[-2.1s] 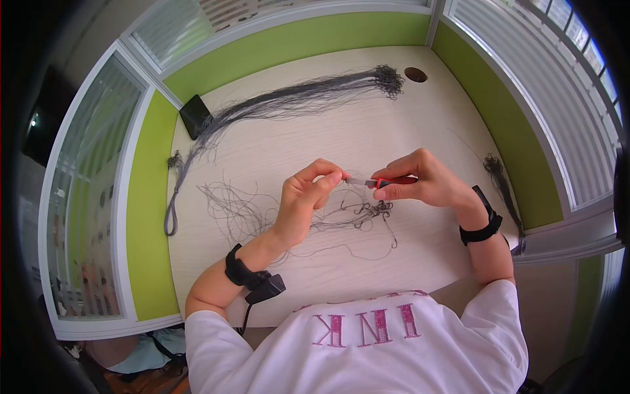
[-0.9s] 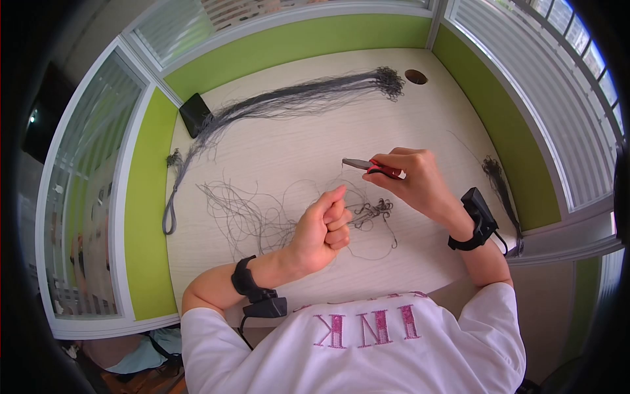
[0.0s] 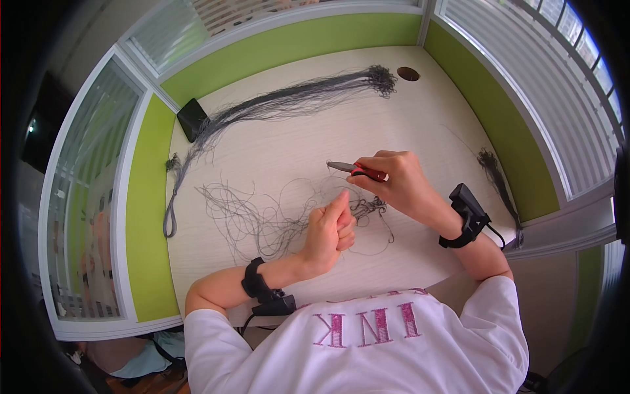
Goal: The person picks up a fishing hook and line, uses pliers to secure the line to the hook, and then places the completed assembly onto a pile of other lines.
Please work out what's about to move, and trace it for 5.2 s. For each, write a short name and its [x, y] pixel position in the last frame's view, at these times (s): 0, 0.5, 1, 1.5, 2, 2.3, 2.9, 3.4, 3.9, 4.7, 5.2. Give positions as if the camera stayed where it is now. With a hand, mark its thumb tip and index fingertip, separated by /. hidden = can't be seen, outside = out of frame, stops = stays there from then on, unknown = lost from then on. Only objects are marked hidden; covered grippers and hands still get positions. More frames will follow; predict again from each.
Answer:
red-handled pliers: [356, 169] [363, 156] [394, 118] [399, 103] [405, 100] [373, 167] [358, 192] [360, 193] [367, 185] [365, 163] [369, 168]
fishing hook with line: [329, 166] [337, 149] [375, 113] [382, 99] [385, 97] hidden hidden hidden hidden hidden hidden
fishing hook with line: [340, 203] [340, 203] [340, 203] [340, 203] [340, 203] [340, 203] [340, 203] [340, 203] [340, 193] [331, 162] [338, 172]
left hand: [343, 189]/[330, 225] [344, 180]/[336, 215] [257, 131]/[261, 150] [206, 132]/[201, 127] [250, 139]/[249, 128] [284, 145]/[284, 139] [325, 195]/[326, 189] [327, 194]/[326, 188] [325, 185]/[326, 184] [323, 168]/[328, 166] [327, 179]/[327, 176]
right hand: [353, 179]/[360, 171] [357, 168]/[364, 158] [393, 125]/[398, 122] [400, 111]/[407, 108] [405, 107]/[412, 102] [377, 177]/[377, 166] [364, 199]/[362, 185] [368, 198]/[364, 184] [373, 193]/[370, 177] [360, 179]/[359, 162] [370, 182]/[369, 162]

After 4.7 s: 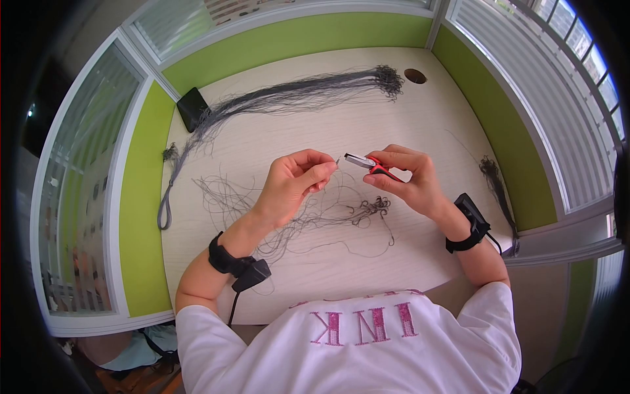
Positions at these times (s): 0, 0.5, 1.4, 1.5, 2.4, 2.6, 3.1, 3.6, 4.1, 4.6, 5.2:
red-handled pliers: [372, 164] [375, 169] [371, 173] [371, 174] [371, 175] [371, 175] [380, 162] [410, 136] [402, 143] [396, 159] [363, 189]
fishing hook with line: [338, 162] [343, 172] [340, 172] [340, 172] [340, 173] [340, 173] [349, 160] [380, 128] [377, 136] [362, 156] [332, 190]
left hand: [330, 167]/[335, 165] [332, 178]/[333, 175] [335, 177]/[332, 175] [335, 177]/[333, 175] [335, 177]/[332, 176] [334, 177]/[332, 176] [342, 305]/[318, 301] [329, 216]/[324, 214] [266, 198]/[298, 280] [267, 121]/[288, 138] [191, 128]/[249, 158]
right hand: [367, 181]/[365, 163] [376, 183]/[376, 164] [375, 184]/[376, 165] [375, 183]/[375, 166] [372, 184]/[374, 169] [373, 184]/[376, 169] [381, 172]/[384, 153] [405, 148]/[412, 131] [399, 150]/[406, 135] [389, 172]/[395, 151] [365, 203]/[363, 183]

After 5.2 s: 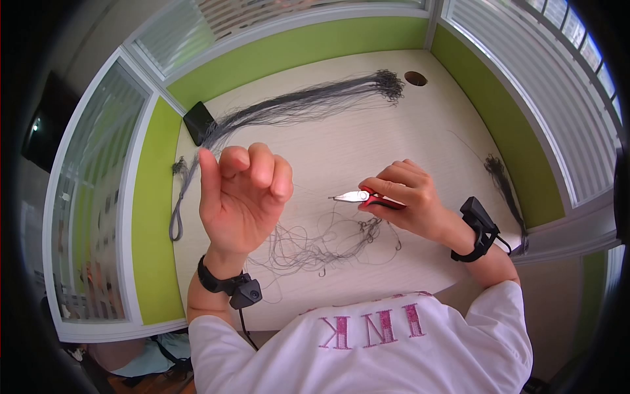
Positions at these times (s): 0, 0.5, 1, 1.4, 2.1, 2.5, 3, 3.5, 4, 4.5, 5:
red-handled pliers: [365, 196] [397, 158] [378, 176] [409, 130] [363, 194] [356, 201] [354, 201] [354, 202] [377, 171] stops
fishing hook with line: [333, 199] [362, 152] [344, 171] [386, 111] [326, 185] [318, 195] [321, 199] [322, 199] [346, 165] [351, 155] [350, 159]
left hand: [195, 148]/[247, 175] [334, 190]/[326, 204] [302, 202]/[309, 241] [353, 241]/[336, 267] [274, 141]/[283, 159] [270, 144]/[279, 157] [273, 146]/[283, 161] unknown
right hand: [369, 209]/[365, 190] [392, 172]/[399, 152] [375, 187]/[380, 169] [405, 148]/[411, 135] [366, 205]/[368, 188] [357, 214]/[361, 196] [355, 215]/[358, 197] [355, 215]/[358, 199] [374, 183]/[380, 169] [377, 174]/[384, 162] [377, 174]/[382, 164]

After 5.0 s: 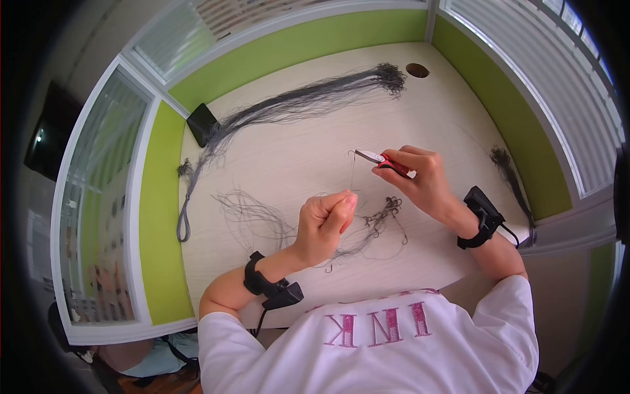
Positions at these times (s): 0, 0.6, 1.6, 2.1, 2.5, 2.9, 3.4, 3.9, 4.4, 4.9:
red-handled pliers: [382, 162] [419, 120] [406, 99] [410, 99] [414, 102] [413, 100] [413, 96] [405, 105] [350, 254] [343, 259]
fishing hook with line: [352, 154] [399, 112] [388, 98] [393, 97] [399, 101] [399, 99] [399, 99] hidden hidden hidden
left hand: [344, 189]/[334, 220] [261, 141]/[265, 150] [232, 136]/[228, 137] [239, 140]/[236, 140] [241, 142]/[238, 142] [249, 143]/[245, 133] [261, 147]/[256, 131] [255, 141]/[252, 127] [290, 147]/[293, 140] [297, 155]/[301, 147]
right hand: [380, 169]/[385, 158] [416, 126]/[423, 126] [407, 106]/[413, 102] [414, 106]/[420, 103] [422, 109]/[425, 106] [425, 109]/[425, 105] [426, 103]/[424, 99] [411, 118]/[410, 109] [364, 259]/[354, 244] [354, 257]/[358, 248]

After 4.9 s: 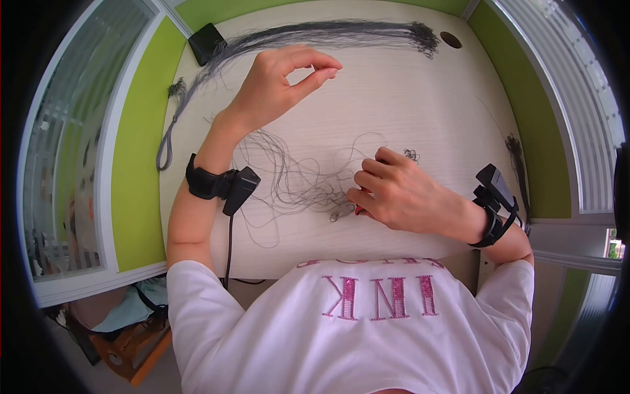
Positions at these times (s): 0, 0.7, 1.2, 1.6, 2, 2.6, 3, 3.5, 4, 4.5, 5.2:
red-handled pliers: [353, 208] [357, 206] [431, 106] [407, 120] [412, 116] [410, 116] [413, 118] [431, 105] [446, 102] [426, 101] [409, 113]
fishing hook with line: [334, 218] [335, 216] [399, 81] [374, 98] [373, 99] [372, 104] [374, 106] [410, 78] [414, 78] [400, 79] [374, 100]
left hand: [330, 75]/[335, 68] [336, 79]/[343, 76] [368, 89]/[380, 83] [375, 104]/[377, 99] [371, 106]/[369, 106] [373, 114]/[368, 110] [374, 115]/[370, 111] [223, 324]/[278, 366] [345, 74]/[349, 94] [404, 261]/[368, 289] [377, 113]/[357, 155]
right hand: [365, 207]/[373, 198] [373, 202]/[372, 193] [413, 126]/[418, 98] [397, 137]/[404, 114] [407, 127]/[419, 102] [409, 129]/[423, 102] [413, 128]/[426, 106] [421, 114]/[435, 97] [429, 110]/[446, 93] [414, 115]/[426, 98] [409, 123]/[419, 104]

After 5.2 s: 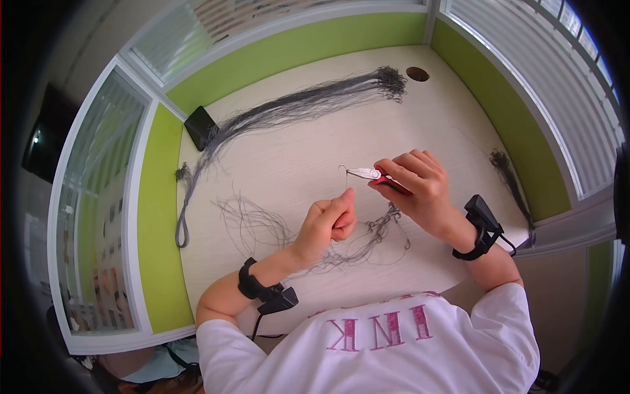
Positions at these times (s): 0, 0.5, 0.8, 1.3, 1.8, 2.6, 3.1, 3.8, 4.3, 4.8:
red-handled pliers: [376, 175] [369, 185] [367, 185] [388, 153] [421, 118] [414, 104] [407, 108] [387, 212] [391, 208] [390, 207]
fishing hook with line: [345, 170] [337, 180] [334, 180] [361, 140] [403, 108] [396, 101] hidden hidden hidden hidden
left hand: [345, 186]/[336, 225] [337, 191]/[328, 236] [336, 192]/[327, 236] [295, 156]/[332, 162] [252, 137]/[251, 157] [243, 142]/[236, 147] [223, 133]/[221, 135] [351, 225]/[354, 215] [348, 220]/[346, 217] [348, 220]/[346, 217]
right hand: [379, 183]/[382, 166] [366, 196]/[372, 178] [364, 196]/[369, 179] [384, 162]/[390, 151] [420, 124]/[427, 123] [417, 116]/[423, 111] [409, 117]/[415, 114] [396, 221]/[393, 208] [399, 217]/[395, 202] [397, 216]/[394, 201]

